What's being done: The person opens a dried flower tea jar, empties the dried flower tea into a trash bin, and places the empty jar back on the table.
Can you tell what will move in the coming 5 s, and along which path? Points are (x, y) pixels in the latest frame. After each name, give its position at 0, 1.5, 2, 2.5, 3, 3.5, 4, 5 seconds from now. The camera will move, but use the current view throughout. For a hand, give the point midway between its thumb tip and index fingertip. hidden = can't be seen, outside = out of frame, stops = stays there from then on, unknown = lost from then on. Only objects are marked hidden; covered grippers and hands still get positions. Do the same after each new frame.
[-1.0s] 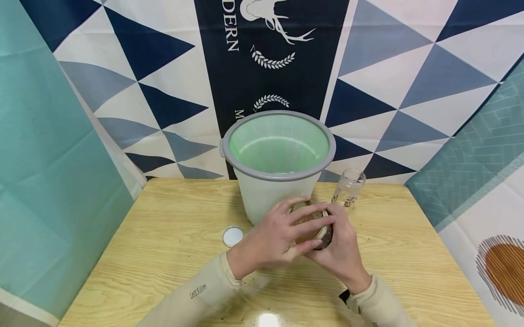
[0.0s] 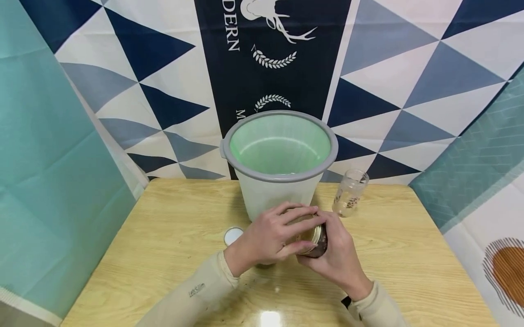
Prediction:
left hand: (329, 231) (312, 226) (324, 232) (317, 225) (328, 231) (313, 215) (331, 241) (321, 227)

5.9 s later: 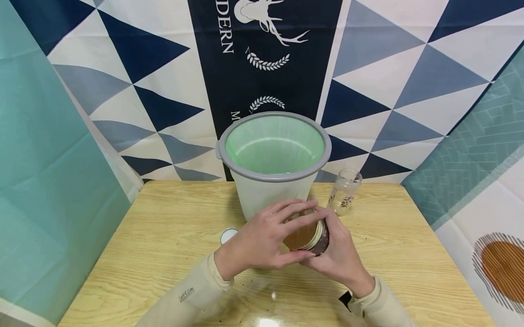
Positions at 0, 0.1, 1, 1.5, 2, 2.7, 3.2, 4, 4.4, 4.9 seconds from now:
clear dried flower tea jar: (315, 233) (315, 234) (316, 232) (316, 228) (318, 226) (318, 225) (319, 224) (322, 225) (322, 225) (328, 217)
gold metal lid: (303, 230) (303, 229) (296, 227) (283, 224) (251, 229) (209, 210) (204, 221) (208, 234) stops
left hand: (327, 233) (327, 234) (318, 228) (301, 230) (269, 232) (226, 210) (218, 219) (218, 236) (218, 236) (214, 196)
right hand: (311, 231) (312, 231) (314, 229) (316, 226) (320, 226) (319, 223) (319, 223) (322, 223) (323, 224) (329, 216)

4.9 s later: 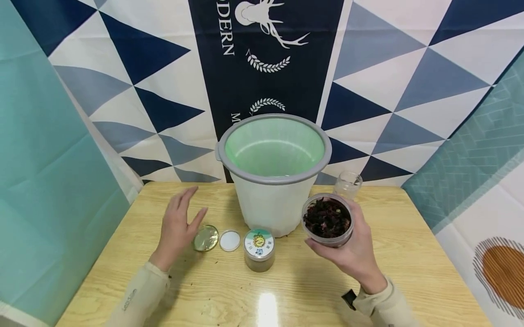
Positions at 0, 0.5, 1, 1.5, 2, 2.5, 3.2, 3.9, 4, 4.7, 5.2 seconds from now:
clear dried flower tea jar: (327, 220) (347, 180) (345, 171) (328, 122) (303, 113) (307, 111) (303, 107) (303, 105) stops
left hand: (213, 198) (270, 172) (271, 183) stops
right hand: (329, 219) (345, 180) (343, 170) (329, 123) (311, 115) (311, 115) (310, 106) (312, 100) (313, 98) (314, 99) (313, 94)

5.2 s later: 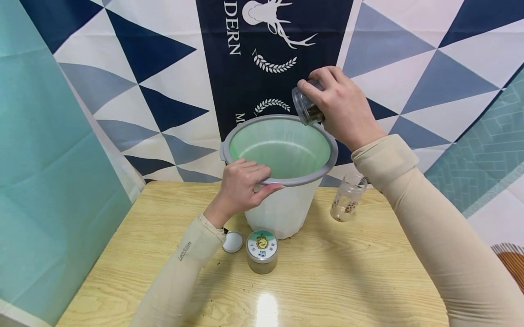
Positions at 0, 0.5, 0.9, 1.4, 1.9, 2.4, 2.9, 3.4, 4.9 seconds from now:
clear dried flower tea jar: (309, 103) (308, 102) (308, 103) (308, 103) (308, 104) (318, 109) (342, 125) (370, 136) (334, 223)
left hand: (279, 186) (279, 186) (279, 186) (278, 186) (278, 186) (278, 186) (281, 184) (288, 181) (335, 240)
right hand: (320, 95) (319, 86) (318, 88) (318, 87) (318, 88) (330, 95) (347, 120) (374, 130) (338, 222)

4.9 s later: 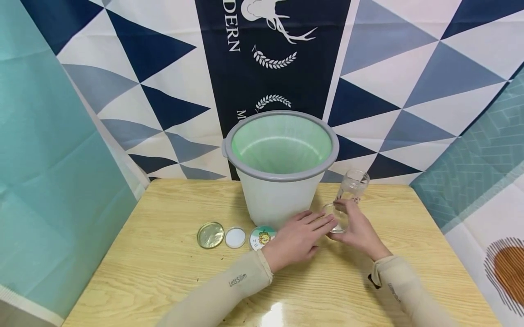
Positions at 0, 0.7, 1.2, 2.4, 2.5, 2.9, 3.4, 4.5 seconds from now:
jar with green and white labeled lid: (264, 243) (264, 243) (264, 243) (266, 246) (266, 246) (277, 239) (294, 239) (296, 246)
left hand: (336, 235) (336, 239) (335, 239) (286, 247) (286, 245) (295, 239) (313, 250) (316, 252)
right hand: (340, 218) (338, 218) (338, 217) (286, 248) (285, 247) (282, 245) (301, 240) (304, 248)

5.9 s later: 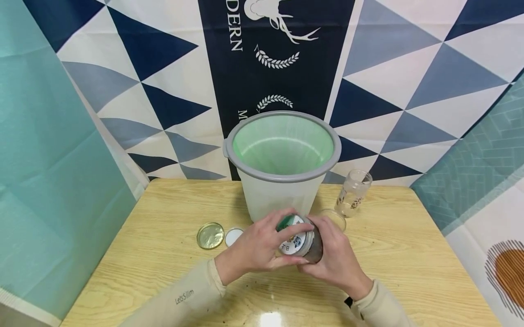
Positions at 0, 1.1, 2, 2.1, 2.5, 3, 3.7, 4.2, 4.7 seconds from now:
left hand: (316, 247) (311, 243) (310, 241) (310, 243) (309, 243) (309, 248) (305, 248) (303, 240) (306, 246)

